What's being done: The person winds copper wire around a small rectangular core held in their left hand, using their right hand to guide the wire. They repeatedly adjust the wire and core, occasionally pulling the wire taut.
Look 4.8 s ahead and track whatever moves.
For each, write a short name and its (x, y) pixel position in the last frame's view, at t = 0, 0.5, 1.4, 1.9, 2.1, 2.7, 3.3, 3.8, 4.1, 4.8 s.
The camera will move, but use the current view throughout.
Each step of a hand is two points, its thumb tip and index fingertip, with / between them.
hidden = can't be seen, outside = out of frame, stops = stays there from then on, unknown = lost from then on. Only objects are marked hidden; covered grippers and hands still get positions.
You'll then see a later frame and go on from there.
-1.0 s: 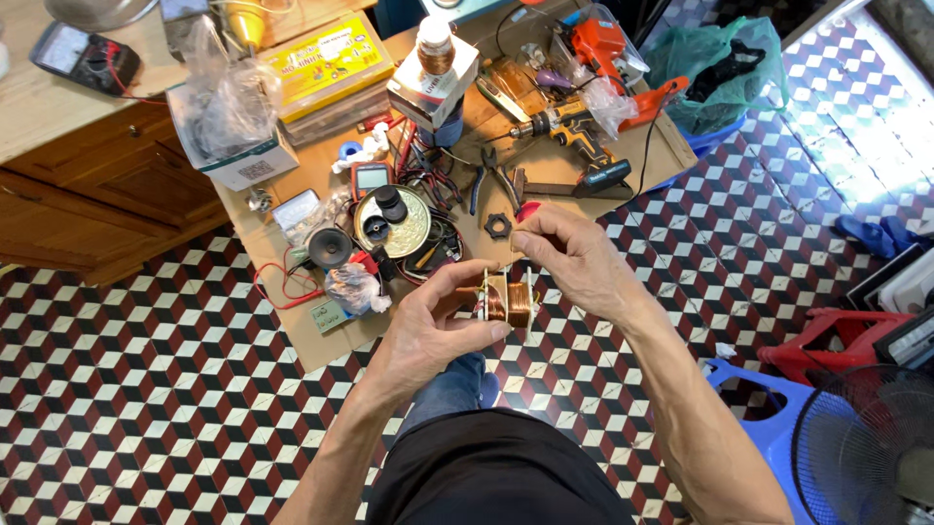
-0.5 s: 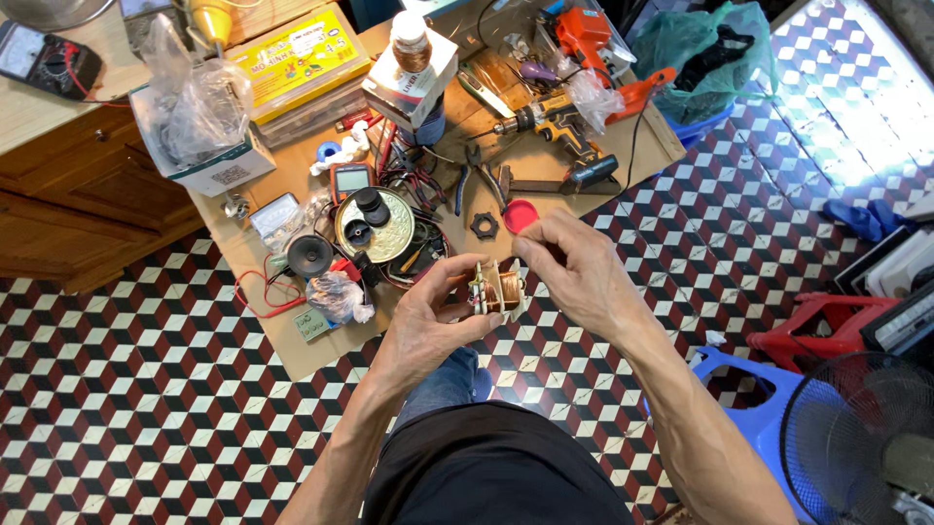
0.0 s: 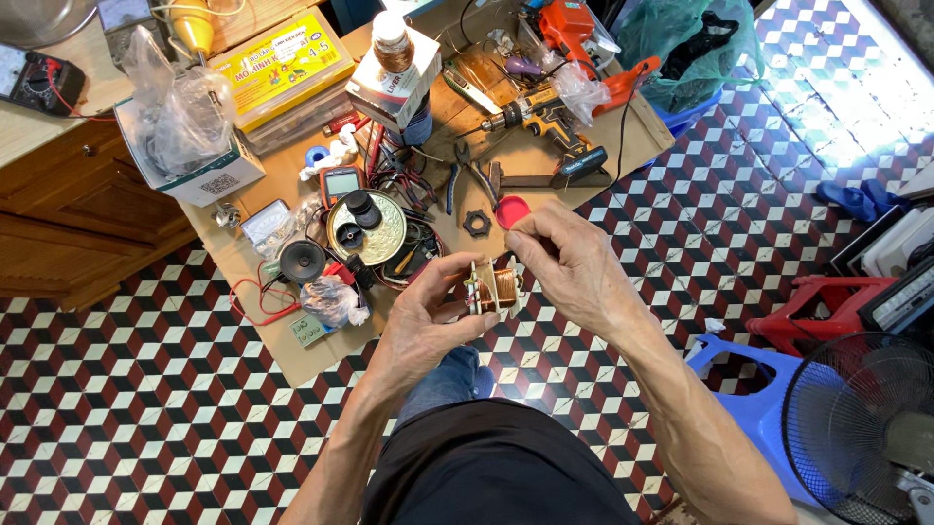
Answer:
small bobbin core with copper windings: (495, 286) (471, 252) (437, 161) (405, 146) (405, 146) (421, 186) (396, 148) (400, 162) (403, 160) (384, 147)
thin copper wire strand: (508, 251) (493, 278) (468, 210) (446, 201) (441, 194) (418, 154) (436, 192) (397, 131) (399, 132) (415, 174)
left hand: (492, 319)/(480, 259) (473, 279)/(453, 225) (427, 176)/(416, 150) (399, 155)/(390, 138) (394, 153)/(388, 137) (415, 206)/(408, 172) (389, 161)/(380, 137) (396, 178)/(388, 147) (398, 174)/(387, 145) (368, 148)/(369, 142)
right hand: (515, 241)/(521, 241) (505, 292)/(510, 294) (471, 221)/(475, 226) (450, 211)/(457, 216) (450, 205)/(453, 210) (422, 144)/(431, 146) (444, 202)/(452, 209) (401, 124)/(408, 127) (405, 128)/(415, 132) (422, 182)/(429, 184)

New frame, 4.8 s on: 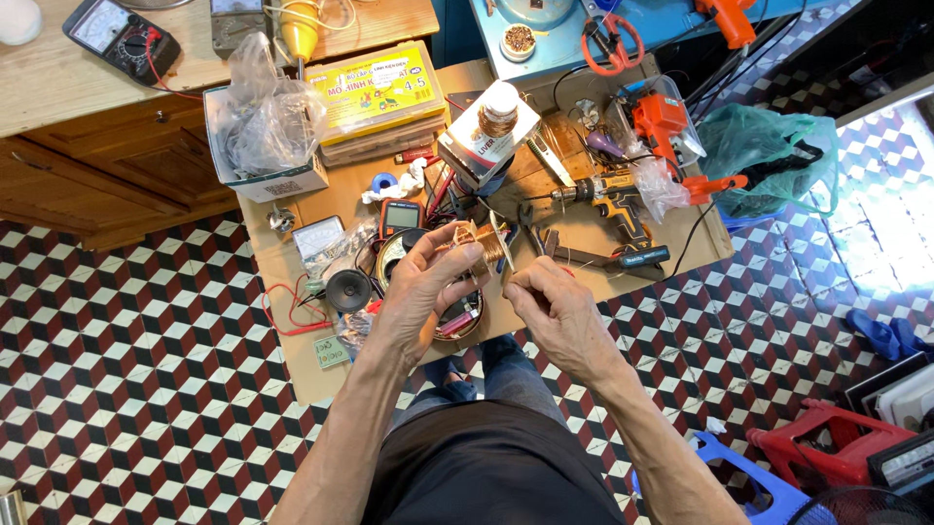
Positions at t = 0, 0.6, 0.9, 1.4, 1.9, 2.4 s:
small bobbin core with copper windings: (480, 244) (467, 238) (488, 259) (500, 275) (488, 226) (478, 151)
thin copper wire strand: (505, 281) (495, 268) (506, 237) (500, 243) (514, 257) (512, 181)
left hand: (469, 249)/(463, 228) (453, 242)/(448, 226) (477, 276)/(468, 239) (497, 298)/(481, 251) (483, 244)/(467, 216) (462, 157)/(453, 149)
right hand: (512, 293)/(516, 294) (505, 276)/(506, 284) (506, 244)/(498, 254) (503, 238)/(508, 243) (521, 265)/(523, 268) (518, 187)/(524, 191)

